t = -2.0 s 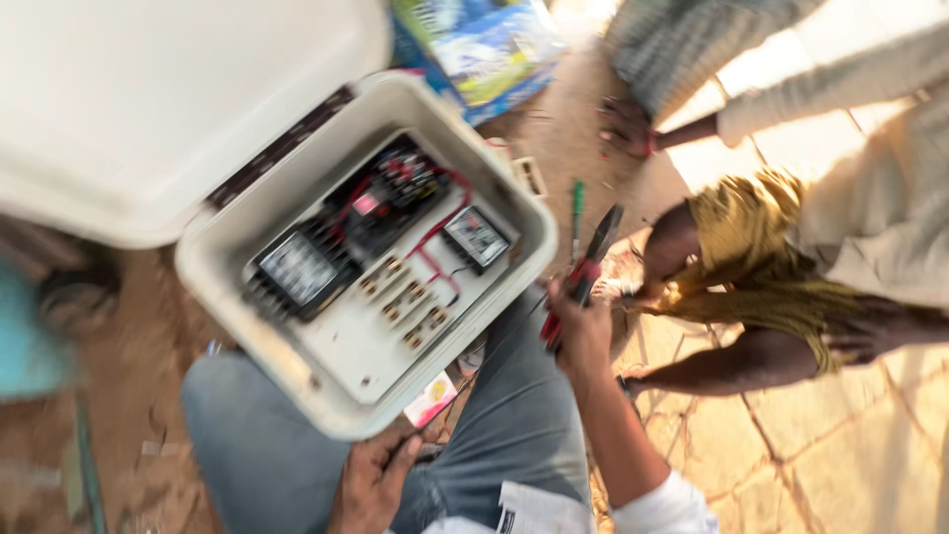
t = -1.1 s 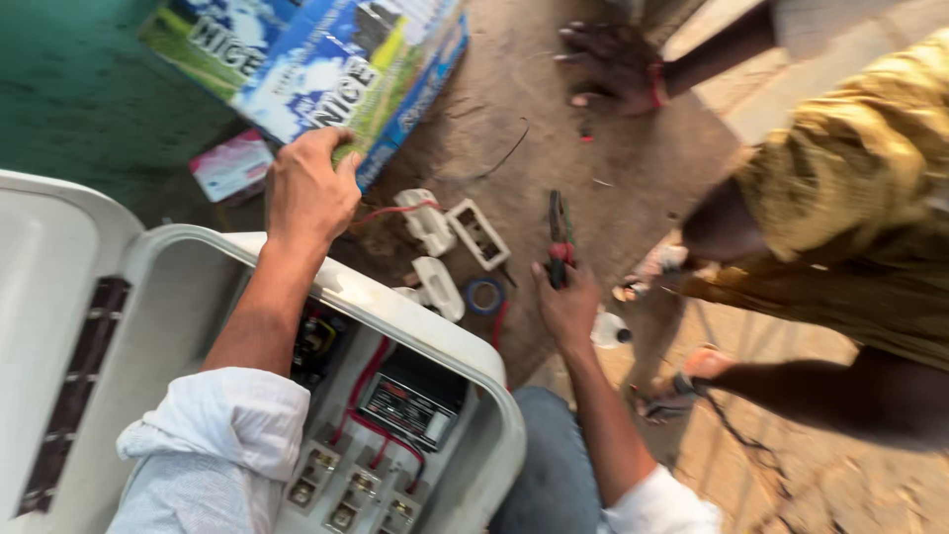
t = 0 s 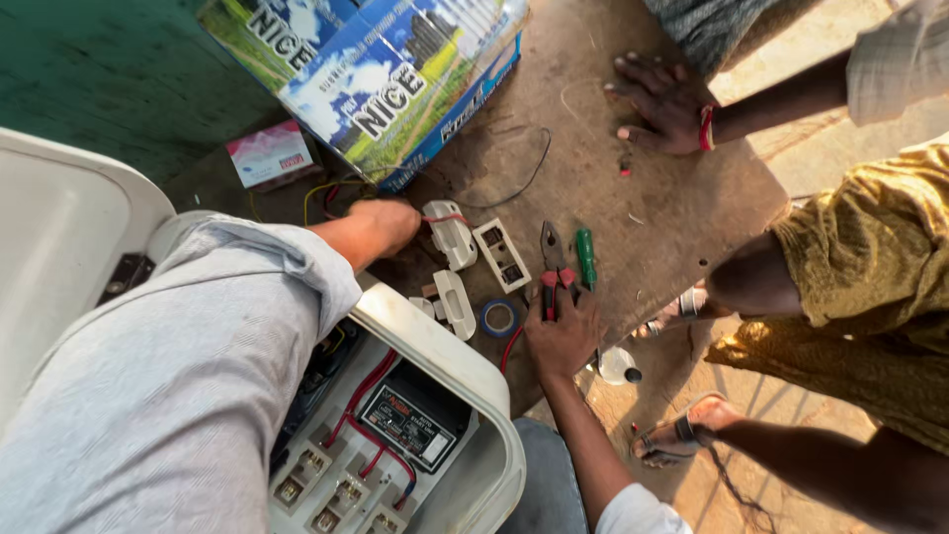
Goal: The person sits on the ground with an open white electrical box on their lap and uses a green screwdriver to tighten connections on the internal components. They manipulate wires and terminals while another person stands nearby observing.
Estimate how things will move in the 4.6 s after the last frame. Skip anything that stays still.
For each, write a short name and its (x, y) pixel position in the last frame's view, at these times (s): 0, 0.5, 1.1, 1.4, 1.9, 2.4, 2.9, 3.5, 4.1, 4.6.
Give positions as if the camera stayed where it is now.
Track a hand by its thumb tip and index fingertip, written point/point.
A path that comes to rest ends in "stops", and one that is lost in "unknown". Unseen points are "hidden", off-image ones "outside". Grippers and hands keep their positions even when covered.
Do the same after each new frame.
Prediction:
red-handled pliers: (555, 273) (557, 272) (547, 290) (550, 300) (541, 340) stops
thin black wire: hidden (348, 184) (5, 309) hidden (193, 314) (270, 187) (173, 179) (374, 223) (145, 453) outside
thin yellow wire: (320, 194) (345, 197) (261, 280) (247, 353) (340, 279) (517, 215) (531, 179) stops
red wire with ceramic fuse: (436, 218) (419, 207) (363, 258) (331, 273) (382, 209) stops
left hand: (389, 242)/(398, 235) (330, 187)/(324, 190) unknown
right hand: (536, 290)/(553, 284) (538, 297)/(552, 297) (528, 307)/(549, 292) (527, 308)/(542, 311) (366, 308)/(370, 278) (588, 259)/(577, 246) (577, 241)/(572, 233) (522, 264)/(518, 300) (581, 357)/(570, 345) outside

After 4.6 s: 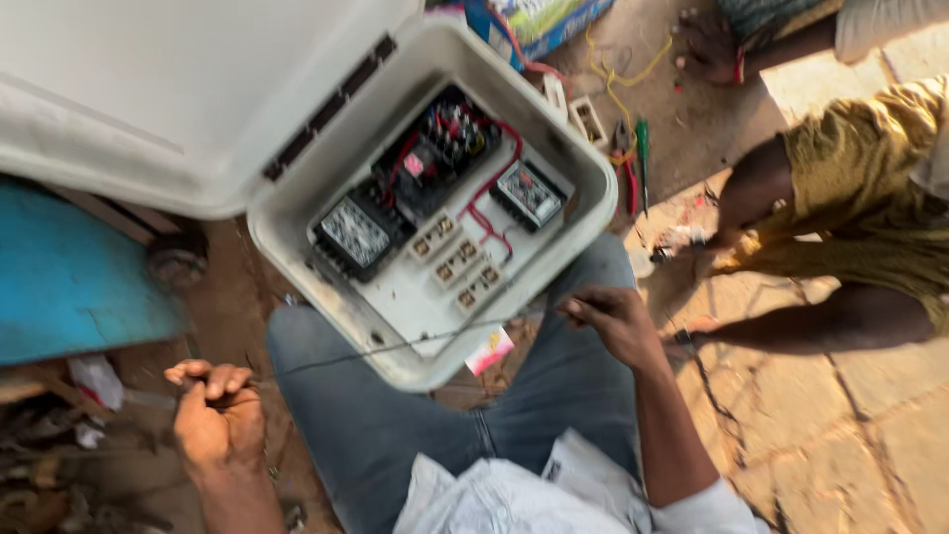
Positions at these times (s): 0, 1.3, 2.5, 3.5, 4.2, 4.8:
green screwdriver: (644, 160) (644, 160) (753, 222) (489, 394) (516, 380) (522, 88)
thin black wire: (400, 346) hidden (340, 299) (360, 374) (384, 410) (353, 290)
left hand: (182, 373)/(176, 379) (331, 282)/(337, 282) (425, 279)/(425, 268) (466, 407)/(475, 397) (472, 399)/(475, 390) (453, 181)/(449, 171)
right hand: (571, 307)/(564, 306) (641, 208)/(643, 207) (698, 235)/(706, 234) (504, 403)/(495, 381) (495, 391)/(496, 383) (516, 97)/(538, 63)

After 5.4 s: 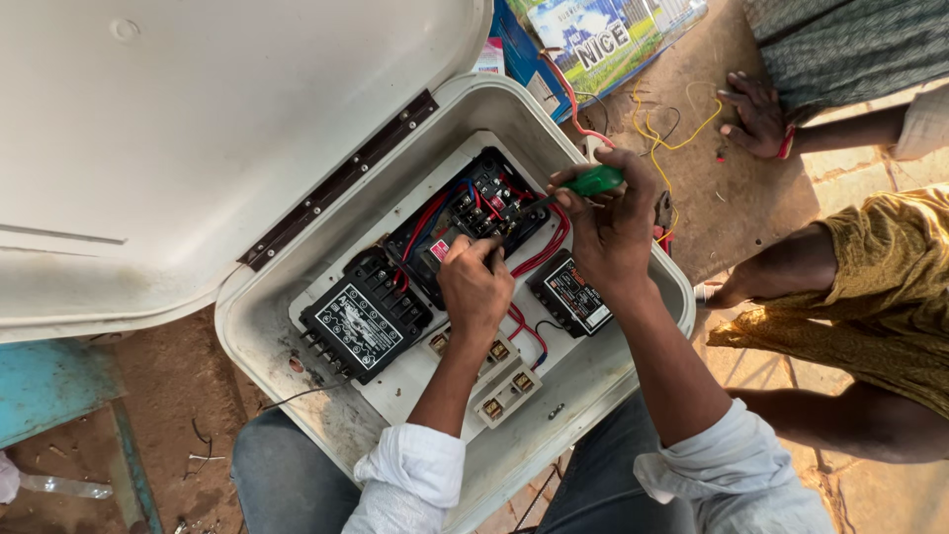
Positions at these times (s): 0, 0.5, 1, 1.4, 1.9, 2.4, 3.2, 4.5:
green screwdriver: (581, 187) (582, 189) (562, 188) (557, 185) (551, 190) (545, 189) (541, 190) (562, 199)
thin black wire: (329, 386) (322, 384) (301, 387) (301, 383) (300, 385) (300, 383) (305, 382) (336, 388)
right hand: (559, 191)/(600, 153) (558, 198)/(598, 159) (542, 197)/(575, 156) (540, 195)/(570, 151) (529, 199)/(562, 158) (526, 198)/(547, 154) (522, 202)/(541, 154) (567, 207)/(574, 179)

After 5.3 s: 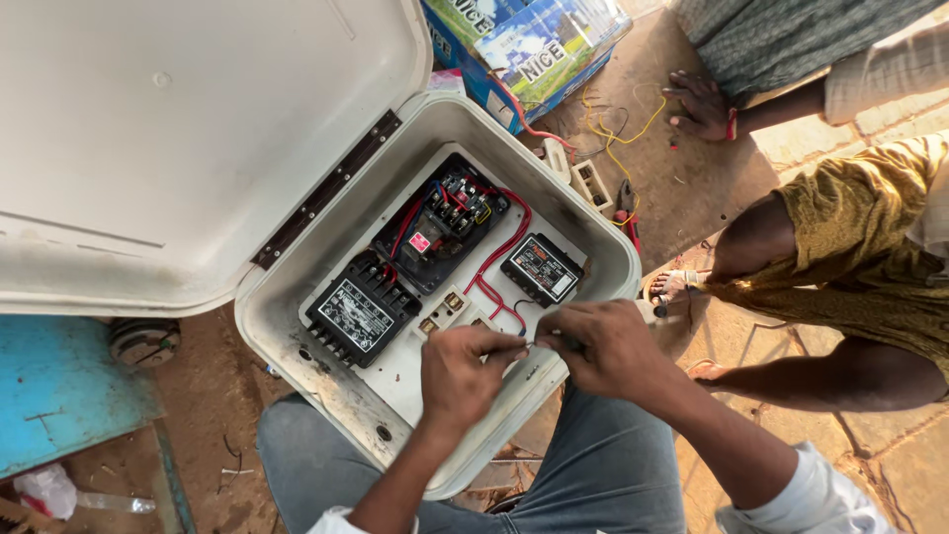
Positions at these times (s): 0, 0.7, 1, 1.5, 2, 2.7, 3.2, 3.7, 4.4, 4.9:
green screwdriver: (564, 340) (537, 263) (571, 184) (565, 178) (518, 162) (506, 174) (508, 176) (483, 171) (464, 182) (475, 178)
thin black wire: (528, 346) (477, 259) (436, 353) (438, 348) (410, 317) hidden hidden hidden hidden hidden
left hand: (517, 350)/(521, 339) (468, 260)/(465, 256) (460, 218)/(457, 221) (462, 215)/(463, 222) (471, 213)/(472, 217) (472, 216)/(471, 207) (472, 217)/(473, 208) (473, 216)/(475, 208) (475, 219)/(477, 211) (477, 217)/(483, 209)
right hand: (544, 344)/(546, 334) (486, 252)/(497, 243) (567, 179)/(572, 142) (567, 181)/(584, 152) (519, 166)/(530, 142) (499, 179)/(501, 161) (499, 179)/(504, 161) (474, 177)/(470, 158) (473, 194)/(453, 155) (466, 197)/(458, 151)

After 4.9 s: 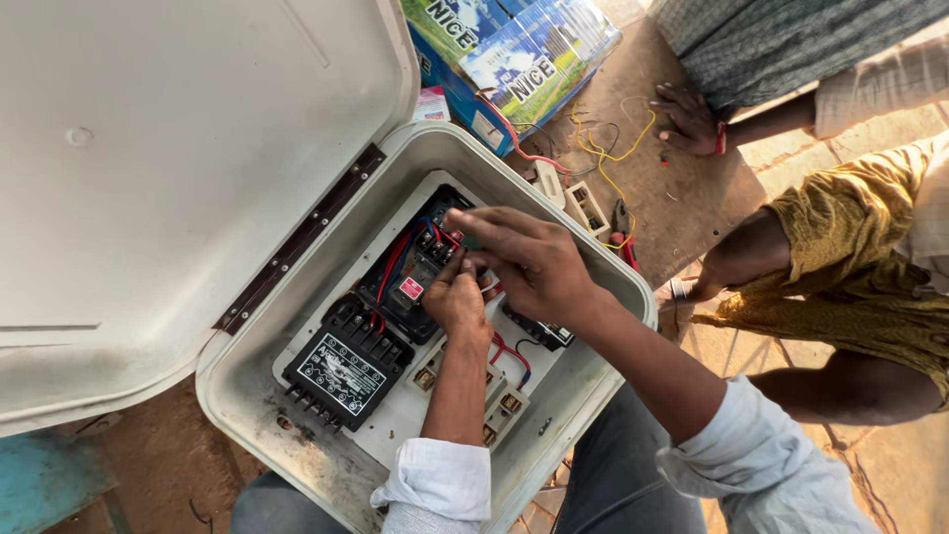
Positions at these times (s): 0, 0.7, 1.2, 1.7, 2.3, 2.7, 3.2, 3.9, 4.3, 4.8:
green screwdriver: (469, 242) hidden hidden (440, 261) hidden hidden hidden (361, 499) (383, 416) (354, 404)
thin black wire: hidden hidden hidden (464, 440) (470, 441) (468, 440) (455, 447) (440, 466) (452, 434) (414, 432)
left hand: (467, 260)/(473, 250) (586, 273)/(580, 280) (487, 277)/(480, 274) (439, 256)/(438, 256) (453, 257)/(449, 248) (457, 263)/(451, 249) (441, 255)/(439, 256) (373, 532)/(374, 520) (439, 464)/(412, 457) (401, 446)/(386, 449)
right hand: (457, 261)/(446, 215) (453, 267)/(459, 252) (468, 252)/(448, 192) (442, 273)/(390, 245) (455, 290)/(409, 258) (456, 291)/(412, 260) (444, 260)/(415, 224) (461, 380)/(458, 374) (469, 429)/(468, 417) (429, 442)/(418, 427)

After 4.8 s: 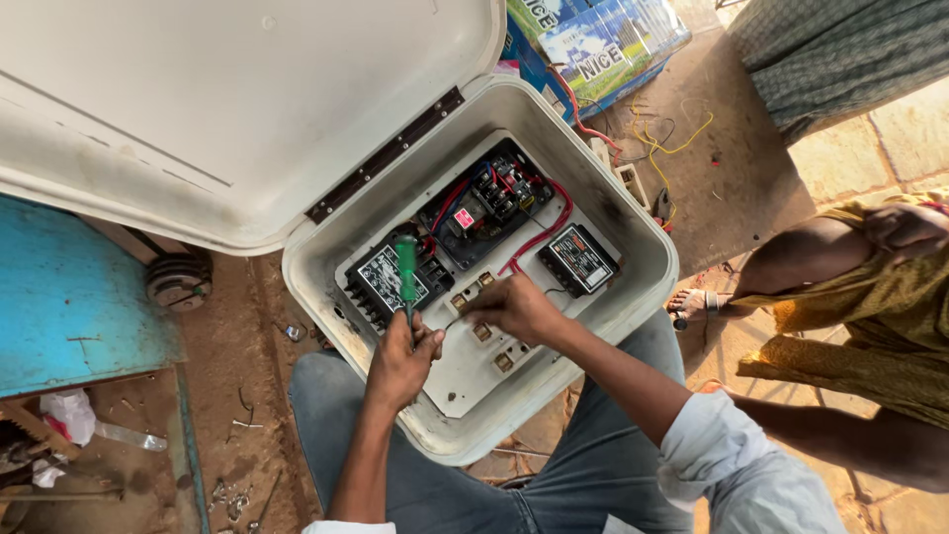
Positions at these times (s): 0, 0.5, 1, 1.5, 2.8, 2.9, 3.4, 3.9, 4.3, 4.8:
green screwdriver: (408, 286) (426, 227) (437, 219) (367, 254) (348, 298) (350, 300) (364, 300) (365, 305) (379, 270) (406, 264)
thin black wire: (452, 319) (455, 246) (450, 247) (481, 250) (478, 256) (481, 257) (473, 264) (470, 263) (426, 301) (446, 277)
left hand: (439, 330)/(425, 330) (438, 254)/(429, 256) (441, 250)/(432, 255) (387, 278)/(377, 290) (382, 323)/(372, 334) (382, 325)/(373, 337) (396, 326)/(388, 340) (398, 326)/(389, 339) (411, 288)/(409, 306) (429, 284)/(423, 293)
right hand: (465, 325)/(456, 316) (471, 241)/(475, 243) (459, 242)/(467, 245) (518, 233)/(523, 221) (521, 214)/(538, 206) (520, 219)/(536, 212) (527, 218)/(538, 213) (510, 226)/(517, 221) (434, 311)/(426, 298) (457, 283)/(458, 275)

